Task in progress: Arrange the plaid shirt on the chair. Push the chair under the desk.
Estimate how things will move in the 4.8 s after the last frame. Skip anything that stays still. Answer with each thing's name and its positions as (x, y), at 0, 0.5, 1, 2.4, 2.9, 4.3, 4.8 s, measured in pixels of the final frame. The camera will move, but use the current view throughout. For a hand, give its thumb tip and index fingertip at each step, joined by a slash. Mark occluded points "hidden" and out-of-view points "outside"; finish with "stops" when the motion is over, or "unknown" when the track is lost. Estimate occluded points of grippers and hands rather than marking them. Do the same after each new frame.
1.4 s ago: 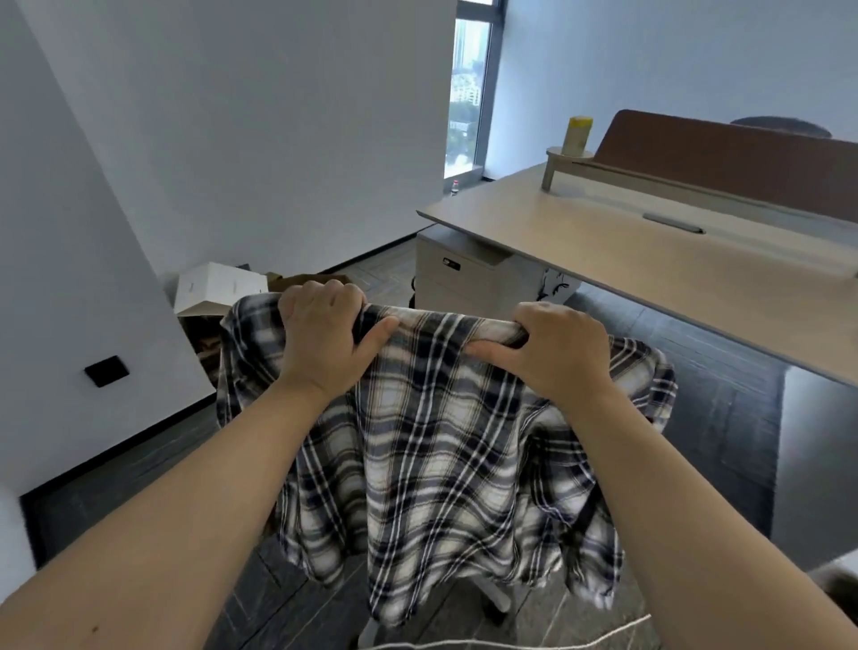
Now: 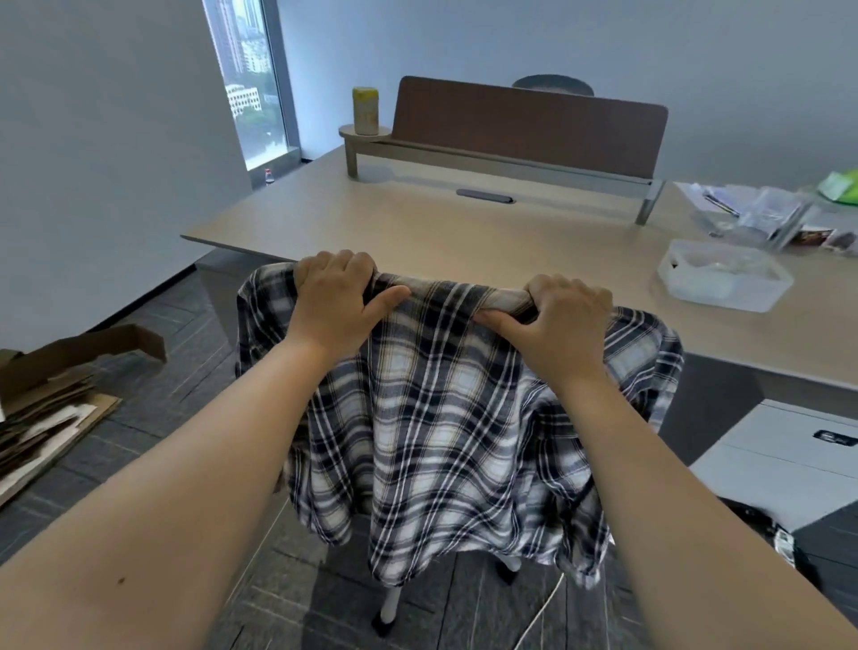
office chair draped with plaid shirt: (449, 415) (490, 328) (483, 289) (518, 417) stops
left hand: (414, 287)/(365, 282) (468, 227)/(421, 228) (470, 199)/(432, 205) outside unknown
right hand: (471, 307)/(530, 314) (510, 247)/(550, 249) (509, 221)/(546, 226) outside unknown

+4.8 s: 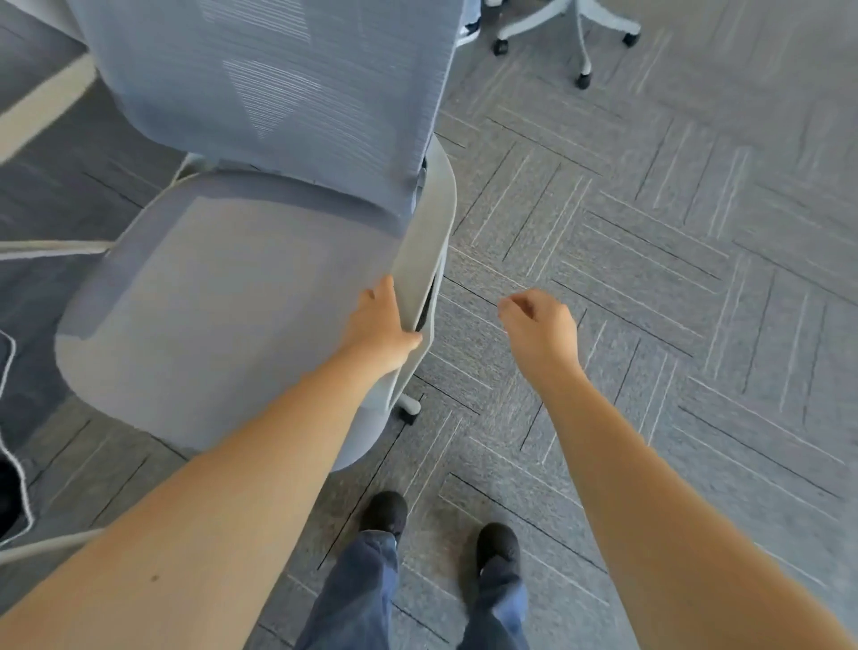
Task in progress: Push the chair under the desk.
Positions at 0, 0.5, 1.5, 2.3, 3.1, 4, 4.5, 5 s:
gray mesh office chair: (268, 201) (324, 240) (365, 206) (339, 210) (205, 123) outside outside outside
left hand: (418, 333)/(391, 284) (311, 420)/(288, 368) (372, 209)/(283, 248) outside outside outside outside outside
right hand: (504, 296)/(497, 306) (530, 313)/(522, 323) (651, 114)/(619, 130) outside outside outside outside outside

